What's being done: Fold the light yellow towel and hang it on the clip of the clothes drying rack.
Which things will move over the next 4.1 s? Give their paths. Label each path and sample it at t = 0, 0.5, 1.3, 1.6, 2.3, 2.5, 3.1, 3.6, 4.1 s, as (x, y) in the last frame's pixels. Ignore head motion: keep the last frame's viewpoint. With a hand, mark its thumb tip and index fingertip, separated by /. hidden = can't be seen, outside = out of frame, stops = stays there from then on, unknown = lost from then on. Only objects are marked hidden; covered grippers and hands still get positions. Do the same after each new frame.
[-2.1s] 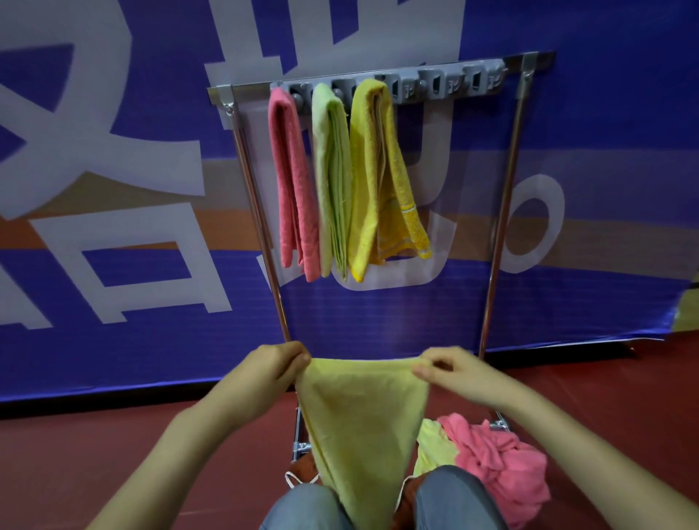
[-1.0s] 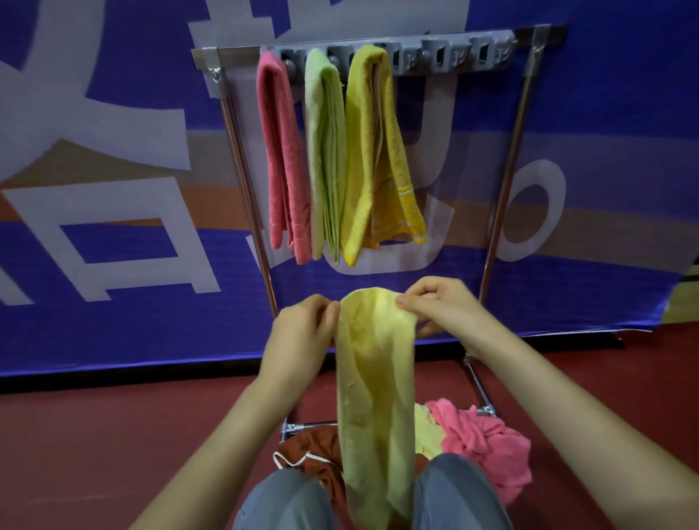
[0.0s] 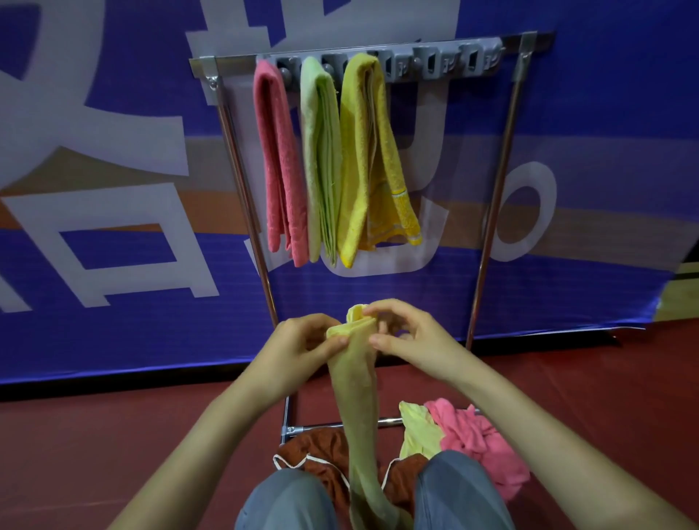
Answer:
light yellow towel with stripes: (358, 415) (359, 401) (357, 414) (338, 393) (359, 427) (344, 421) (300, 400) (405, 381) (428, 258)
left hand: (349, 336)/(354, 333) (335, 299)/(332, 307) (364, 296)/(361, 305) (324, 258)/(323, 269) (376, 337)/(362, 362) (388, 335)/(354, 363) (244, 300)/(238, 308) (372, 261)/(397, 292) (464, 143)/(485, 166)
right hand: (364, 337)/(358, 316) (368, 299)/(375, 276) (350, 328)/(378, 299) (355, 390)/(346, 386) (348, 367)/(347, 371) (352, 380)/(349, 380) (381, 402)/(360, 404) (378, 281)/(357, 292) (477, 159)/(435, 186)

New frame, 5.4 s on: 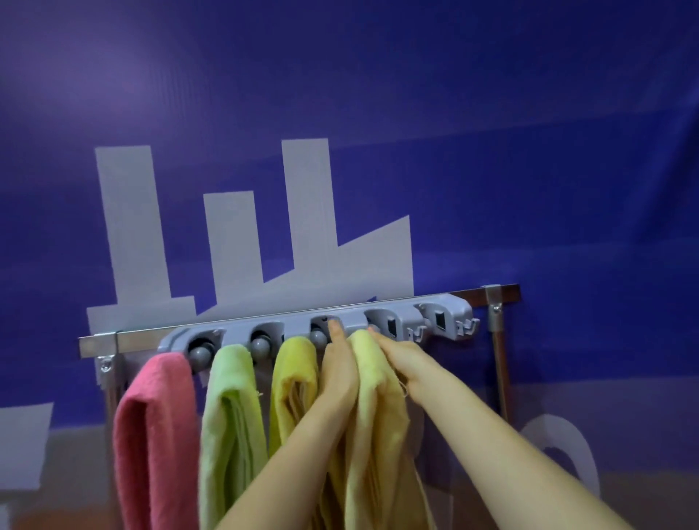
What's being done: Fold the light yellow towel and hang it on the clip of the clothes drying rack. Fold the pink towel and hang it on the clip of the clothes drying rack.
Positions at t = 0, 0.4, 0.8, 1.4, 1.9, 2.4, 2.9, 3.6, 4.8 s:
light yellow towel with stripes: (378, 432) (395, 498) outside stops
left hand: (334, 312)/(368, 339) (366, 372)/(368, 360) outside outside outside outside outside unknown
right hand: (360, 325)/(358, 347) (399, 366)/(385, 363) outside outside outside outside outside outside unknown

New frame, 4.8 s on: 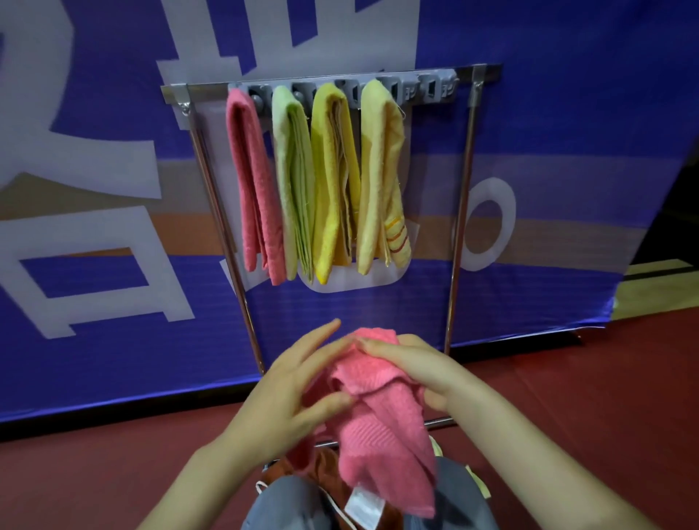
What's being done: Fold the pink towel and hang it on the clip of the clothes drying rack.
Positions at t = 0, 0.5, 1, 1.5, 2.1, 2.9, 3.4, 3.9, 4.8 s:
pink towel: (380, 421) (384, 430) (369, 426) (351, 436) (346, 425) (354, 417) (372, 460) (372, 457) (348, 424)
left hand: (356, 400)/(357, 325) (366, 387)/(378, 366) (340, 325)/(341, 358) (351, 321)/(349, 362) (299, 292)/(299, 330) (290, 332)/(302, 355) (372, 392)/(384, 389) (386, 406)/(374, 369) (301, 340)/(311, 349)
right hand: (352, 338)/(346, 345) (351, 354)/(344, 360) (357, 377)/(391, 384) (366, 355)/(341, 356) (355, 378)/(357, 396) (392, 349)/(386, 329) (366, 362)/(369, 379) (366, 361)/(359, 374) (396, 380)/(417, 389)

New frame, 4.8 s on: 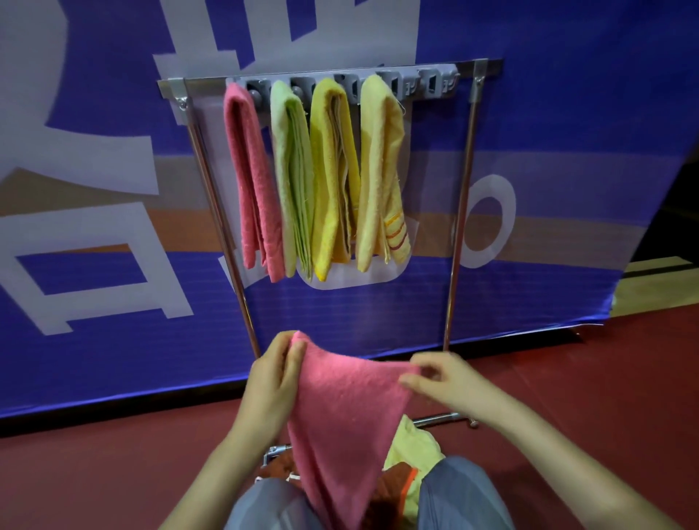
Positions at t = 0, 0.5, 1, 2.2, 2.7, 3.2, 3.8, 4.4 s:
pink towel: (347, 421) (349, 338) (366, 381) (362, 403) (362, 379) (368, 391) (321, 362) (326, 427)
left hand: (300, 338)/(310, 346) (248, 196)/(271, 210) (293, 274)/(309, 279) (343, 318)/(356, 313) (338, 275)/(339, 270) (369, 276)/(363, 292) (299, 193)/(297, 216) (280, 329)/(267, 341)
right hand: (395, 377)/(416, 386) (405, 205)/(404, 196) (413, 274)/(420, 275) (370, 327)/(362, 315) (359, 294)/(353, 294) (356, 307)/(348, 304) (354, 426)/(347, 413) (349, 422)/(349, 423)

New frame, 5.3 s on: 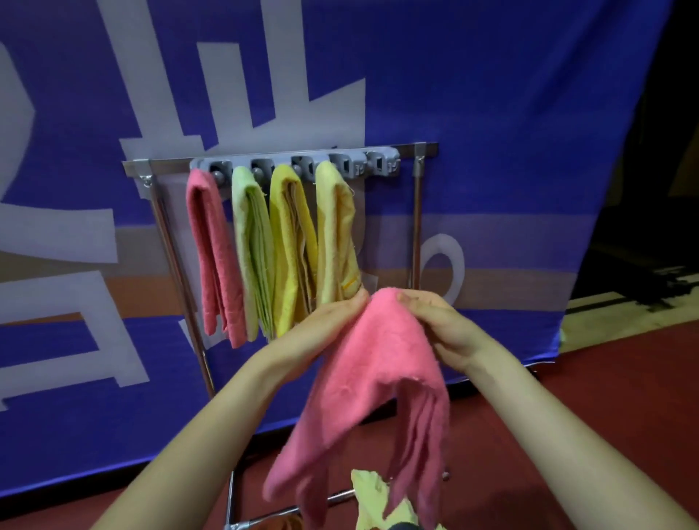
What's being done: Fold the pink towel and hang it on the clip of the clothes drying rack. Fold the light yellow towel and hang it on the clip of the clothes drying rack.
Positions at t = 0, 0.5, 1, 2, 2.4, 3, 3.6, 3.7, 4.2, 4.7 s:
pink towel: (377, 377) (429, 277) (396, 210) (372, 213) (361, 259) stops
light yellow towel with white tag: (377, 503) (377, 503) (377, 503) (377, 503) (377, 503) (377, 503) (377, 503) (377, 503) (388, 511) (362, 462)
left hand: (371, 290)/(392, 317) (424, 251)/(434, 282) (394, 177)/(407, 206) (362, 164)/(357, 166) unknown

